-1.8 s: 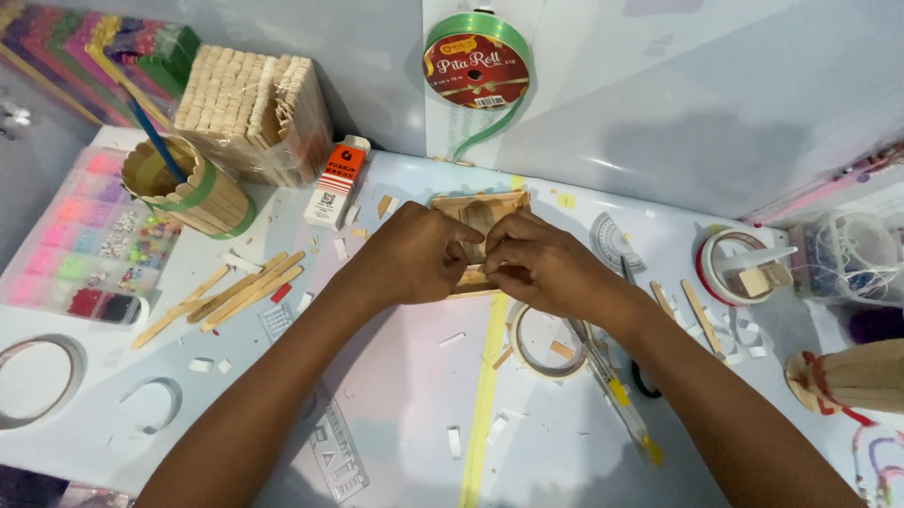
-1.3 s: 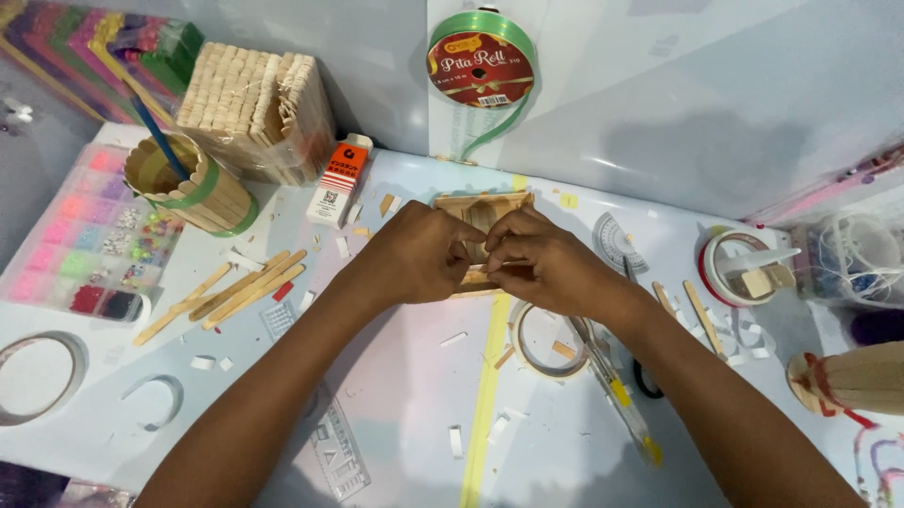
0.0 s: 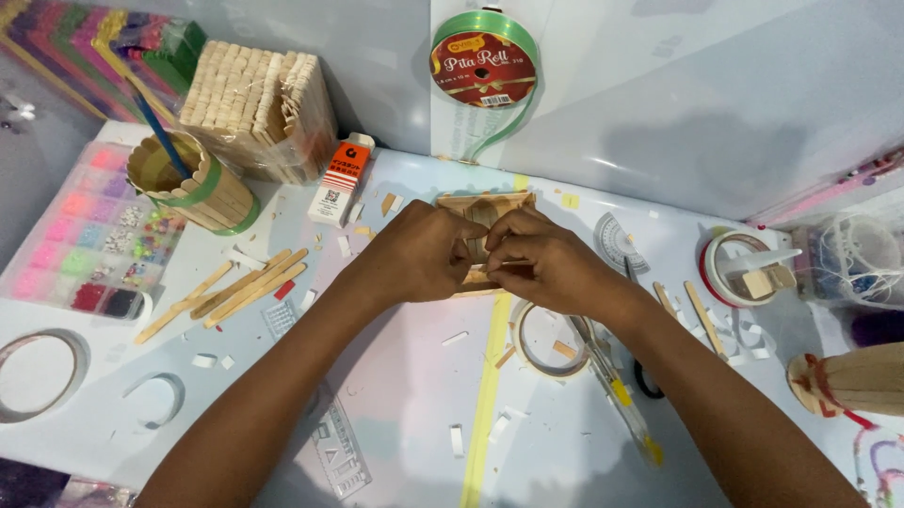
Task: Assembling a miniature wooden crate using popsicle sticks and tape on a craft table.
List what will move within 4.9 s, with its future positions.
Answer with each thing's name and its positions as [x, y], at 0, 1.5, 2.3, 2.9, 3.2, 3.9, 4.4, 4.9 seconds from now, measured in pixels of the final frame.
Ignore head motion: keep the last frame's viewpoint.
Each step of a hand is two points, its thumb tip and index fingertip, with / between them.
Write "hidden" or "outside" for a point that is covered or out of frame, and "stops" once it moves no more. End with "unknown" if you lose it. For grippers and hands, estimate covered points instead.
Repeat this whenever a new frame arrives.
left hand: [455, 260]/[477, 238] [457, 261]/[477, 231] [455, 261]/[477, 230] [463, 267]/[485, 231] [463, 264]/[486, 229] [462, 266]/[481, 243] [462, 261]/[466, 266] [462, 261]/[462, 267]
right hand: [493, 278]/[497, 276] [493, 269]/[493, 272] [501, 262]/[497, 257] [488, 269]/[488, 266] [488, 274]/[489, 266] [485, 274]/[481, 271] stops

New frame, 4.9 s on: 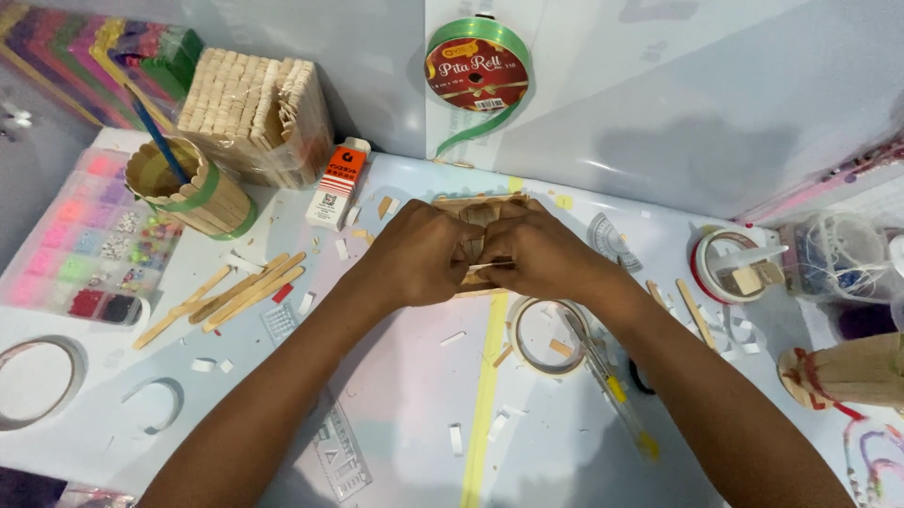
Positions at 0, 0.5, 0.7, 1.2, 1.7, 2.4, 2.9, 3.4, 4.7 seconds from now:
small white strip of double-sided tape: [452, 337] [452, 337] [452, 337] [450, 343] [456, 352] [541, 299] [497, 262] [478, 245] [539, 318]
clear and yellow utility knife: [614, 387] [614, 387] [614, 387] [614, 387] [614, 387] [624, 400] [629, 407] [639, 353] [622, 359]
left hand: [458, 261]/[459, 267] [457, 260]/[456, 268] [458, 263]/[462, 265] [457, 273]/[487, 240] [468, 272]/[466, 269] [552, 309]/[558, 303] [498, 273]/[513, 271] [475, 258]/[487, 247] [529, 331]/[545, 318]
right hand: [477, 279]/[472, 273] [478, 277]/[469, 278] [489, 257]/[482, 248] [467, 343]/[467, 342] [469, 360]/[471, 361] [549, 329]/[555, 323] [583, 350]/[596, 334] [599, 315]/[601, 316] [564, 322]/[562, 322]

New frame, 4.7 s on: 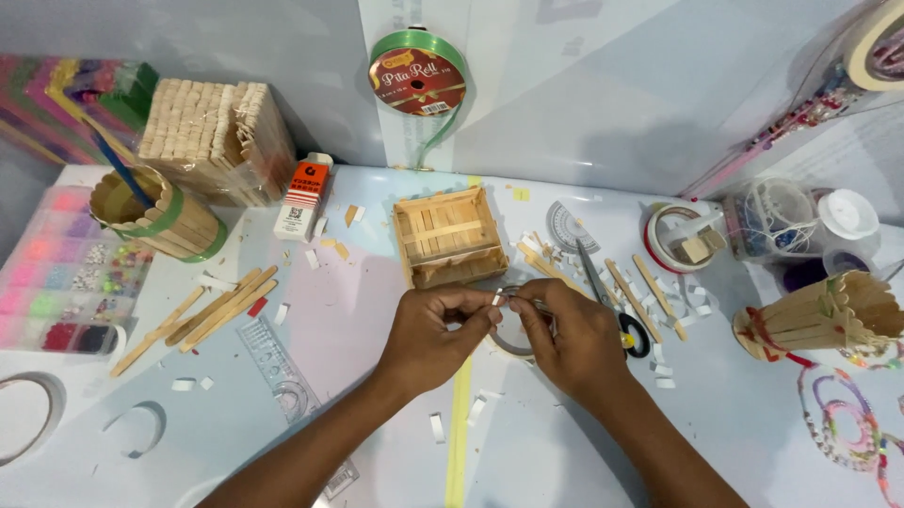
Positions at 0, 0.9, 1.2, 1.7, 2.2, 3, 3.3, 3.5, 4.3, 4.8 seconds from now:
clear and yellow utility knife: [565, 322] [567, 318] [563, 319] [563, 317] [571, 318] [567, 314] [563, 318] [557, 319] [525, 358] [527, 360]
left hand: [489, 312]/[503, 299] [493, 318]/[504, 304] [492, 313]/[501, 301] [495, 326]/[507, 310] [499, 328]/[510, 314] [500, 328]/[508, 315] [493, 312]/[496, 293] [495, 315]/[500, 296] [498, 307]/[496, 301] [497, 305]/[501, 296]
right hand: [520, 300]/[518, 300] [529, 296]/[524, 302] [519, 308]/[520, 310] [528, 300]/[524, 304] [530, 298]/[529, 300] [532, 295]/[526, 298] [527, 303]/[522, 306] [523, 310]/[519, 311] [511, 304]/[510, 306] [505, 311]/[517, 305]

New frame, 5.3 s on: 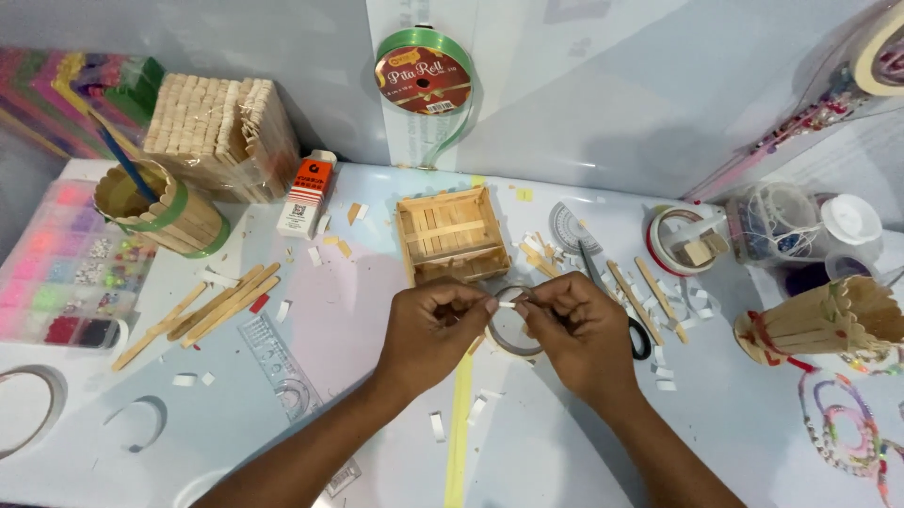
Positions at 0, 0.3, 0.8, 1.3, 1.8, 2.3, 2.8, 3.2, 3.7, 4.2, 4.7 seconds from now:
clear and yellow utility knife: [559, 323] [564, 321] [565, 327] [561, 328] [566, 323] [566, 318] [577, 309] [576, 312] hidden hidden hidden
left hand: [490, 302]/[494, 301] [498, 315]/[506, 312] [488, 304]/[494, 303] [491, 309]/[499, 303] [489, 312]/[499, 306] [494, 318]/[502, 313] [496, 315]/[505, 321] [497, 317]/[506, 323] [505, 319]/[511, 320] [501, 320]/[511, 317] [497, 314]/[504, 313]
right hand: [523, 306]/[529, 302] [527, 302]/[525, 296] [526, 299]/[511, 281] [512, 304]/[500, 293] [537, 290]/[521, 281] [534, 286]/[523, 282] [547, 294]/[540, 287] [527, 307]/[516, 302] [523, 310]/[512, 312] [519, 309]/[512, 316] [513, 313]/[507, 316]

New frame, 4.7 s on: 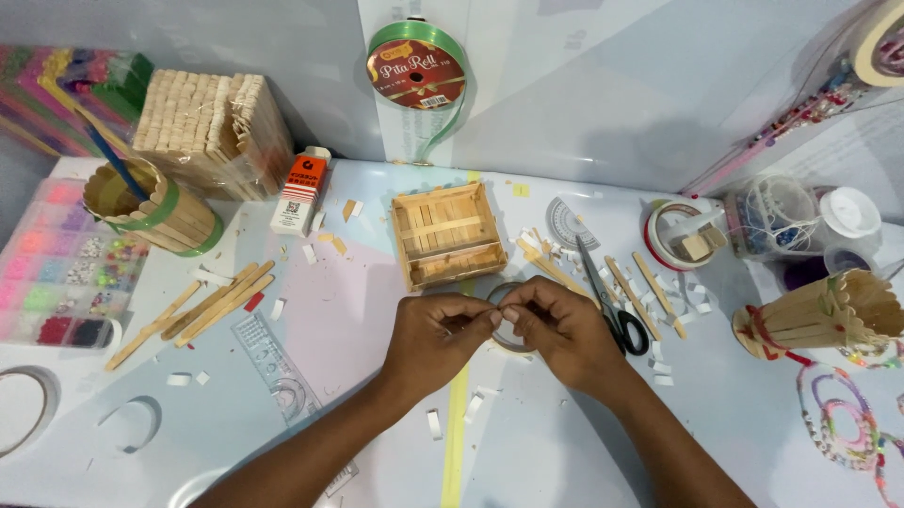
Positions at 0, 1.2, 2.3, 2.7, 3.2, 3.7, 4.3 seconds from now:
small white strip of double-sided tape: [499, 308] [503, 304] [480, 277] [494, 294] [503, 303] [496, 293] [496, 295]
clear and yellow utility knife: hidden hidden [567, 302] [555, 353] [554, 346] [532, 363] [537, 341]
left hand: [492, 312]/[499, 310] [496, 312]/[498, 294] [477, 289]/[481, 273] [484, 291]/[485, 276] [500, 310]/[499, 298] [491, 304]/[493, 298] [493, 308]/[496, 294]
right hand: [508, 310]/[502, 313] [515, 312]/[505, 305] [559, 288]/[555, 293] [530, 297]/[518, 304] [515, 299]/[514, 311] [522, 315]/[508, 294] [513, 323]/[506, 290]

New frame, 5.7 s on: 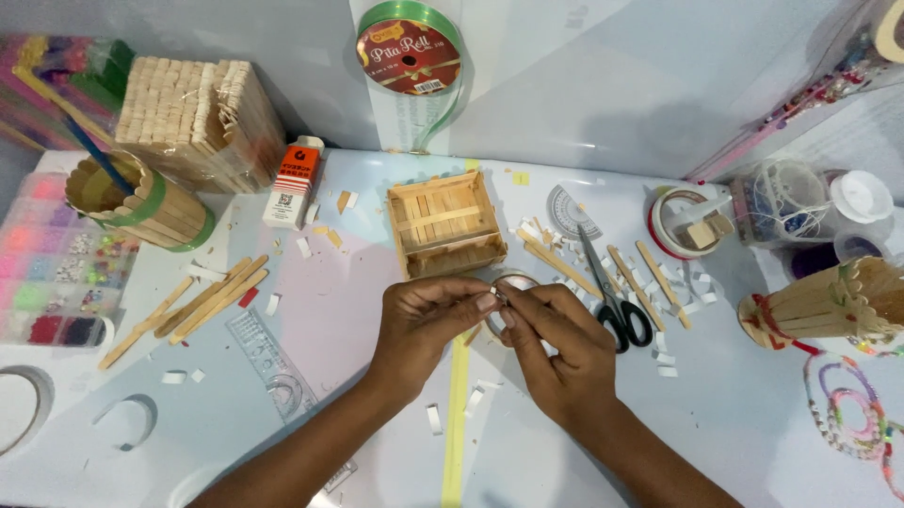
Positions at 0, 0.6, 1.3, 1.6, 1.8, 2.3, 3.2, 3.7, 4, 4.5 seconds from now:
clear and yellow utility knife: [544, 341] [543, 342] [544, 342] [544, 342] [544, 342] [543, 342] [548, 338] [553, 335] [572, 302] [564, 296]
left hand: [492, 303]/[497, 290] [493, 304]/[495, 289] [492, 302]/[497, 289] [493, 302]/[498, 289] [492, 303]/[497, 290] [493, 303]/[495, 289] [491, 298]/[487, 278] [491, 293]/[489, 276] [487, 288]/[486, 274] [486, 287]/[491, 282]
right hand: [508, 316]/[504, 286] [509, 315]/[504, 285] [511, 315]/[507, 285] [510, 315]/[506, 283] [509, 316]/[505, 285] [511, 313]/[506, 285] [514, 308]/[505, 284] [518, 296]/[500, 283] [547, 280]/[537, 270] [523, 292]/[510, 278]

